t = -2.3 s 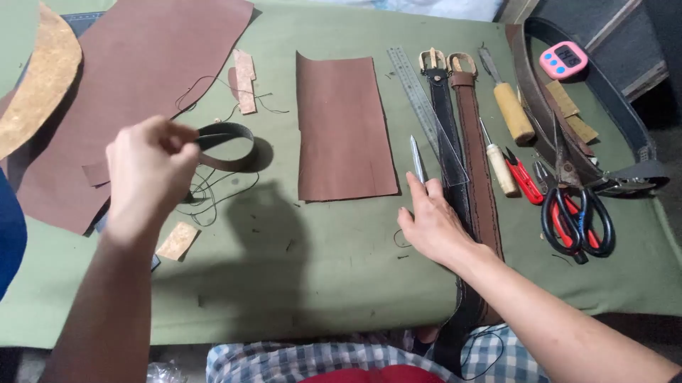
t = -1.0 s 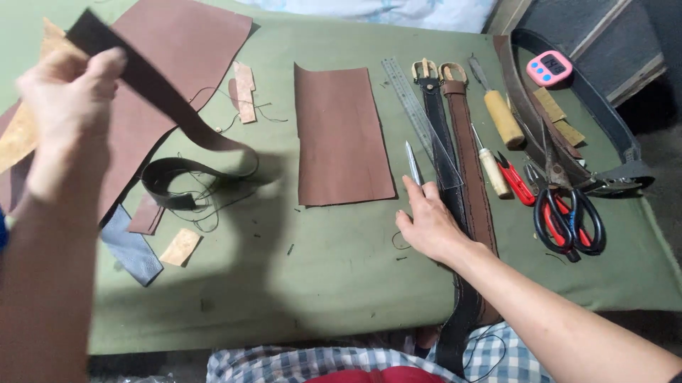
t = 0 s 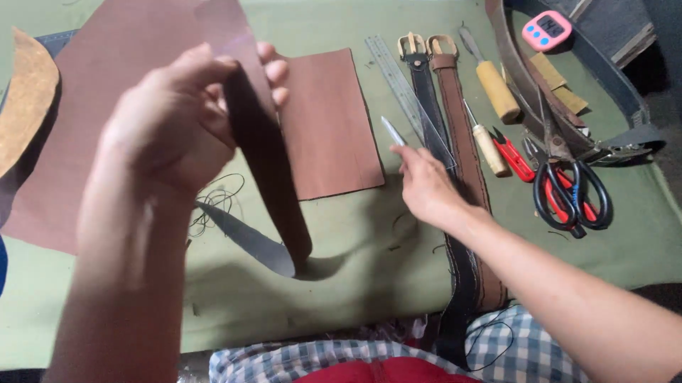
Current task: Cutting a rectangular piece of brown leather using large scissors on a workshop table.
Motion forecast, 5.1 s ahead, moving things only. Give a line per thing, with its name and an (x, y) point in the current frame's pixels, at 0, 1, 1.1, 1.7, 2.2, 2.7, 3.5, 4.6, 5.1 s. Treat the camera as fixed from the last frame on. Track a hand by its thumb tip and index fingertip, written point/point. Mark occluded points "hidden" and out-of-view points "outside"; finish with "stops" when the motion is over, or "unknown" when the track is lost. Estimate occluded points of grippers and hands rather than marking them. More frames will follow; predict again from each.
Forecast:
long brown leather strip: (296, 245) (354, 285) (361, 289) (365, 285) (359, 288) (359, 291) (367, 295) (372, 297) (374, 299)
rectangular brown leather piece: (328, 124) (322, 111) (323, 115) (316, 111) (318, 113) (319, 115) (322, 119) stops
silver pen: (399, 138) (389, 124) stops
left hand: (227, 63)/(237, 58) (314, 171)/(315, 166) (334, 178)/(335, 175) (348, 176)/(349, 156) (340, 179)/(340, 150) (341, 186)/(345, 156) (355, 168)/(347, 157) (357, 165)/(349, 168) (352, 167)/(346, 172)
right hand: (418, 173)/(393, 148) (360, 158)/(356, 142) (358, 161)/(354, 147) (350, 129)/(354, 132) (353, 138)/(355, 132) (350, 141)/(351, 134) (360, 148)/(360, 145) (366, 154)/(364, 148) (367, 150)/(363, 151)

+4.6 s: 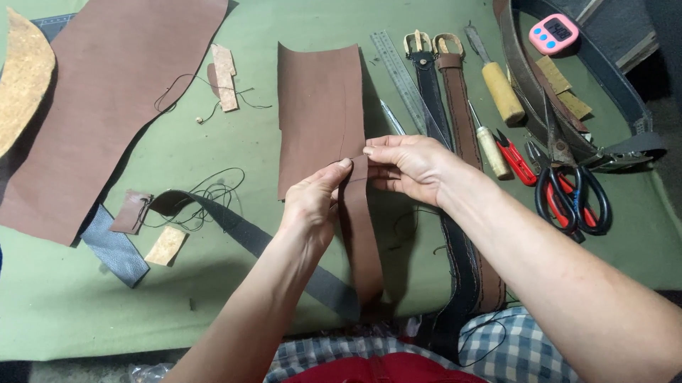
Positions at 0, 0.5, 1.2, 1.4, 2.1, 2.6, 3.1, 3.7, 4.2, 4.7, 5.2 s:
long brown leather strip: (369, 296) (370, 298) (388, 297) (388, 297) (390, 299) (390, 300) (390, 300) (390, 298) (352, 288) (216, 143) (226, 144)
left hand: (355, 163)/(347, 166) (350, 165)/(344, 169) (356, 165)/(360, 175) (353, 168)/(356, 178) (361, 174)/(358, 186) (358, 181)/(359, 191) (358, 179)/(359, 190) (357, 178)/(358, 184) (350, 173)/(346, 180) (66, 0)/outside (354, 175)/(363, 190)
right hand: (365, 152)/(362, 146) (366, 147)/(362, 148) (379, 168)/(381, 169) (382, 167)/(382, 169) (383, 172)/(381, 173) (385, 175)/(383, 179) (385, 171)/(383, 175) (386, 169)/(384, 172) (383, 164)/(383, 166) (385, 171)/(382, 173) (380, 166)/(383, 157)

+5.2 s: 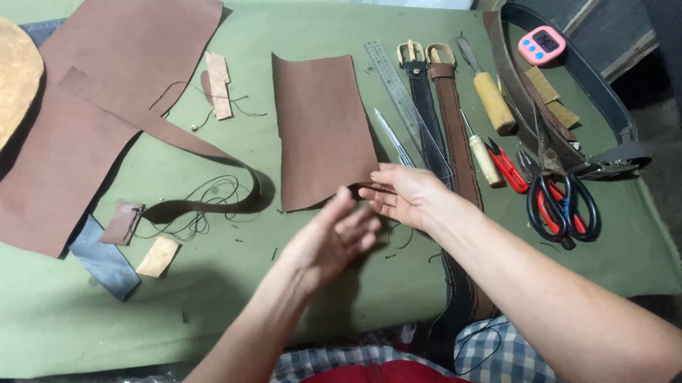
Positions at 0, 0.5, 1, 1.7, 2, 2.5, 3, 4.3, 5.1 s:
rectangular brown leather piece: (323, 128) (324, 131) (321, 131) (319, 123) (348, 37) (323, 68) (305, 90) stops
large black-and-blue-handled scissors: (553, 176) (553, 176) (550, 178) (565, 175) (544, 163) (390, 187) (396, 185) (369, 184) (366, 174)
left hand: (347, 188)/(356, 201) (342, 184)/(347, 188) (341, 187)/(341, 193) (331, 168)/(333, 174) (324, 17)/(325, 14) (323, 14)/(327, 23) (323, 137)/(328, 142) (339, 139)/(333, 149) (341, 141)/(330, 153)
right hand: (372, 176)/(375, 167) (492, 153)/(486, 146) (551, 192)/(567, 189) (552, 195)/(570, 188) (503, 184)/(522, 166) (383, 219)/(396, 210) (386, 213)/(394, 214) (358, 189)/(365, 224) (353, 174)/(356, 216)

